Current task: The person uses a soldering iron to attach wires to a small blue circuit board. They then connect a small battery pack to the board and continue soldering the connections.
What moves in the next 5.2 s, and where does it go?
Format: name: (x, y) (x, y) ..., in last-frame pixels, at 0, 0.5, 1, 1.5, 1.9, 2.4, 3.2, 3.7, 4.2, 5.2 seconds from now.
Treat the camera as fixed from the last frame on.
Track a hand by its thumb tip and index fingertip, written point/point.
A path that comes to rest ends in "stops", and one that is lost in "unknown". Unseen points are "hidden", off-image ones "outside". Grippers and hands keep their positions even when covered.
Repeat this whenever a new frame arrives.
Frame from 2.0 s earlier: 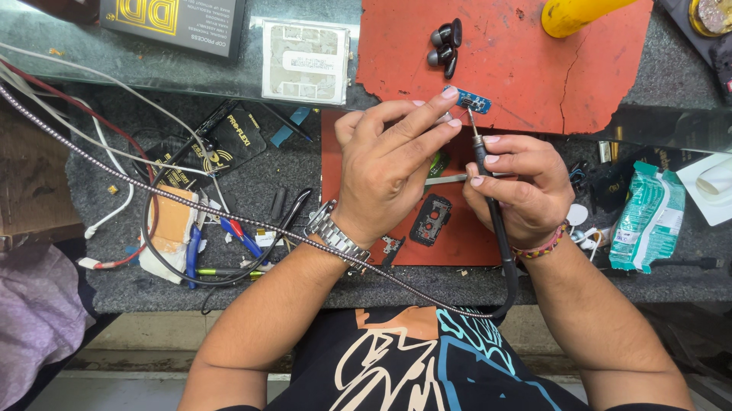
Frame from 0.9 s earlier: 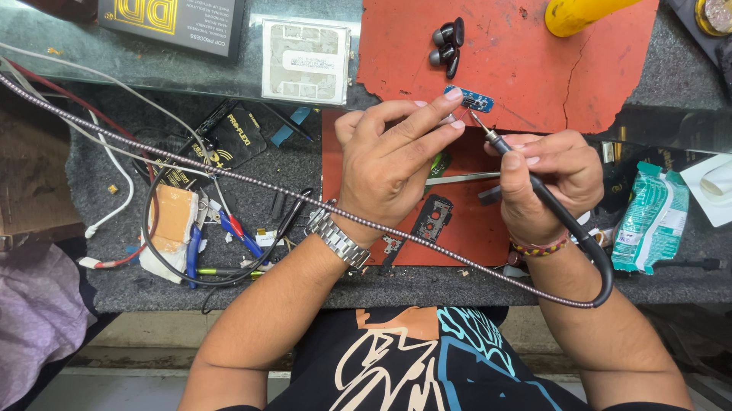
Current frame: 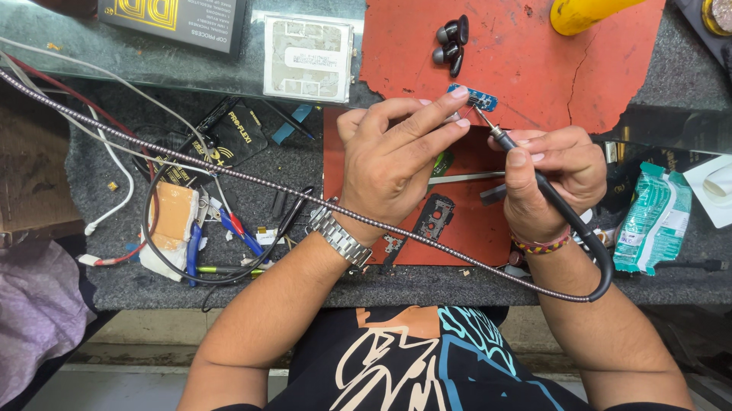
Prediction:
black soldering iron: (544, 187) (541, 186) (544, 184) (548, 184) (549, 185) (544, 186) (614, 211) (674, 230) (534, 244) (696, 243)
small silver battery pack with yellow tape: (453, 116) (452, 115) (450, 113) (450, 110) (450, 110) (446, 110) (298, 149) (195, 202) (88, 191) hidden
left hand: (442, 141)/(464, 124) (441, 142)/(464, 122) (438, 140)/(464, 119) (439, 141)/(465, 115) (439, 142)/(466, 116) (438, 141)/(461, 117) (294, 185)/(271, 122) (155, 208)/(165, 206) (32, 181)/(73, 160) unknown
right hand: (516, 152)/(538, 156) (512, 152)/(535, 156) (515, 149)/(536, 154) (519, 146)/(539, 153) (516, 147)/(536, 153) (513, 153)/(534, 159) (599, 179)/(631, 192) (683, 181)/(684, 185) (515, 207)/(539, 213) (723, 238)/(731, 233)

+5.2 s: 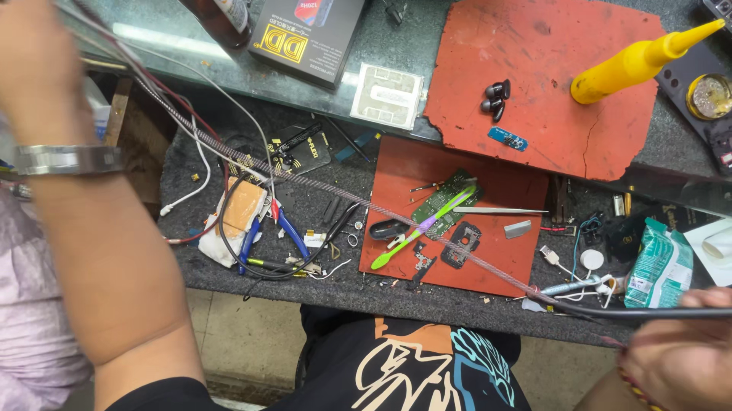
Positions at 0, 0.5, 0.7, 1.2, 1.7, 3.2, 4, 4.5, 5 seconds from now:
black soldering iron: (703, 313) (714, 321) (711, 316) (702, 303) (702, 291) (502, 244) (658, 246) (607, 223) (587, 221)
small blue circuit board: (508, 139) (508, 139) (508, 139) (508, 139) (508, 139) (508, 139) (504, 153) (506, 160) (502, 153)
right hand: (729, 309)/outside outside unknown

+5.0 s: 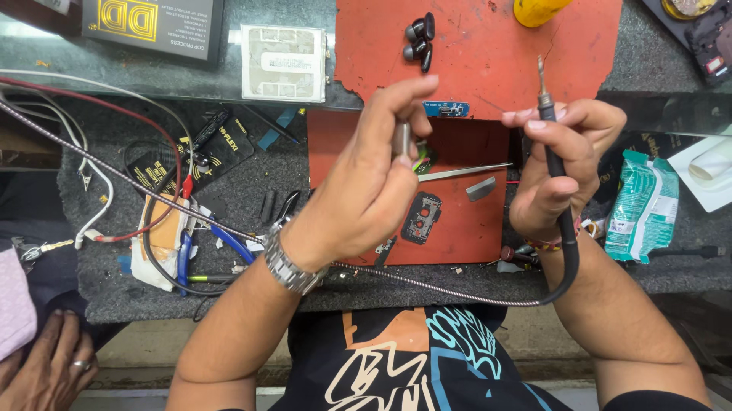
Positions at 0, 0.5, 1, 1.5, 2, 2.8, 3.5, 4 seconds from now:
black soldering iron: (556, 169) (566, 183) (523, 199) (520, 190) (559, 181) (527, 203) (529, 187) (522, 186)
small silver battery pack with yellow tape: (401, 139) (418, 173) (424, 186) (428, 173) hidden hidden hidden hidden
left hand: (409, 160)/(425, 93) (428, 188)/(429, 142) (450, 198)/(452, 160) (448, 180)/(444, 164) (445, 152)/(441, 138) (446, 137)/(435, 132) stops
right hand: (572, 190)/(535, 122) (533, 193)/(540, 159) (470, 190)/(509, 192) (467, 171)/(505, 182) (574, 215)/(536, 141) (504, 174)/(512, 180) (498, 168)/(521, 162) (489, 169)/(514, 164)

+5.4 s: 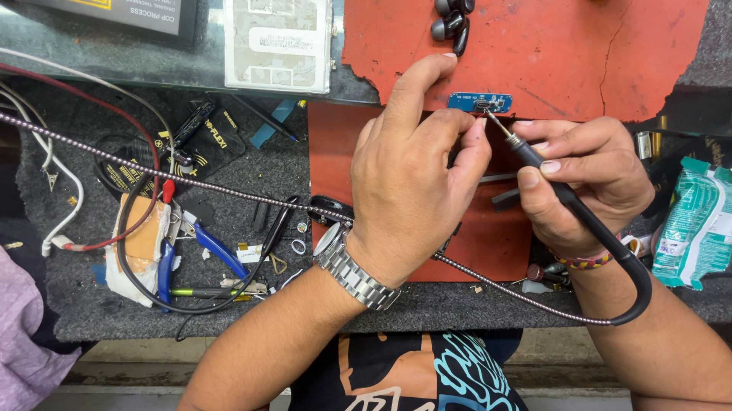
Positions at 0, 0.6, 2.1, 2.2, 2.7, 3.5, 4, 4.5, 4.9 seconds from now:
black soldering iron: (564, 192) (564, 192) (563, 192) (563, 192) (562, 193) (563, 193) (591, 216) (584, 195) (501, 214)
small blue circuit board: (479, 103) (479, 103) (479, 103) (479, 103) (479, 103) (479, 103) (496, 109) (471, 164) (457, 196)
left hand: (479, 131)/(465, 129) (479, 135)/(467, 133) (481, 134)/(468, 132) (482, 134)/(468, 130) (482, 133)/(466, 130) (482, 132)/(465, 130) (482, 172)/(470, 162) (468, 167)/(455, 162) (421, 146)/(405, 146)
right hand: (523, 169)/(551, 166) (524, 170)/(552, 165) (523, 170)/(552, 166) (523, 171)/(552, 166) (523, 171)/(552, 166) (524, 172)/(553, 167) (550, 193)/(587, 177) (509, 163)/(563, 170) (455, 212)/(480, 211)

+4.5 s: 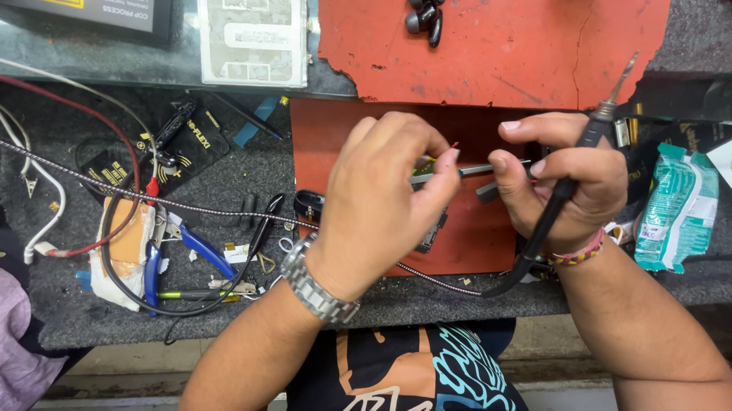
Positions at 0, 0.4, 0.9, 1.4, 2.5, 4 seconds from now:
black soldering iron: (566, 183) (487, 205) (463, 200) (540, 145) (548, 182) (551, 132)
small blue circuit board: (454, 155) (442, 189) hidden hidden (492, 79) (486, 80)
small silver battery pack with yellow tape: hidden (376, 147) (376, 141) (384, 127) (431, 159) (414, 204)
left hand: (451, 159)/(438, 155) (406, 141)/(390, 141) (404, 133)/(390, 132) (415, 116)/(401, 116) (462, 164)/(455, 154) (413, 227)/(463, 196)
right hand: (493, 155)/(544, 160) (443, 206)/(466, 203) (453, 204)/(458, 204) (499, 94)/(522, 140) (473, 146)/(529, 171) (491, 97)/(543, 109)

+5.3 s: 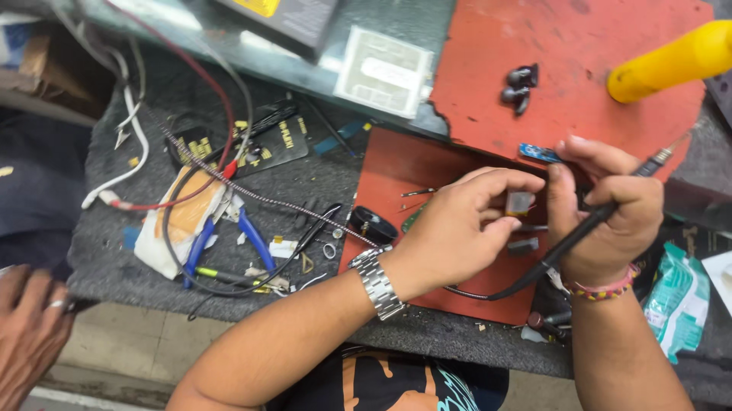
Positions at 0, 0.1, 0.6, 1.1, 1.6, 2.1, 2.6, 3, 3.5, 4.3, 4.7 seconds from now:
black soldering iron: (598, 217) (599, 214) (615, 219) (608, 220) (619, 224) (619, 221) (604, 228) (616, 232) (609, 221) (606, 218) (627, 236)
small blue circuit board: (541, 153) (538, 155) (579, 136) (556, 146) (582, 118) (582, 131) (541, 156) (541, 165) stops
small silver battery pack with yellow tape: (519, 203) (519, 209) (567, 197) (536, 182) (559, 165) (552, 169) (514, 182) (506, 188) (505, 186) (493, 183) (493, 187)
left hand: (512, 221)/(539, 186) (511, 223)/(543, 188) (574, 223)/(577, 174) (535, 209)/(551, 166) (557, 190)/(576, 143) (559, 196)/(573, 147) (519, 204)/(526, 158) (514, 215)/(518, 163) (512, 209)/(520, 158) (505, 205)/(502, 161) (505, 207)/(501, 168)
right hand: (559, 168)/(602, 186) (557, 171)/(600, 190) (602, 165)/(607, 160) (591, 168)/(607, 188) (607, 159)/(588, 165) (609, 158)/(596, 154) (565, 174)/(610, 197) (566, 176)/(616, 198) (560, 169)/(604, 190) (554, 164)/(602, 187) (565, 182)/(610, 209)

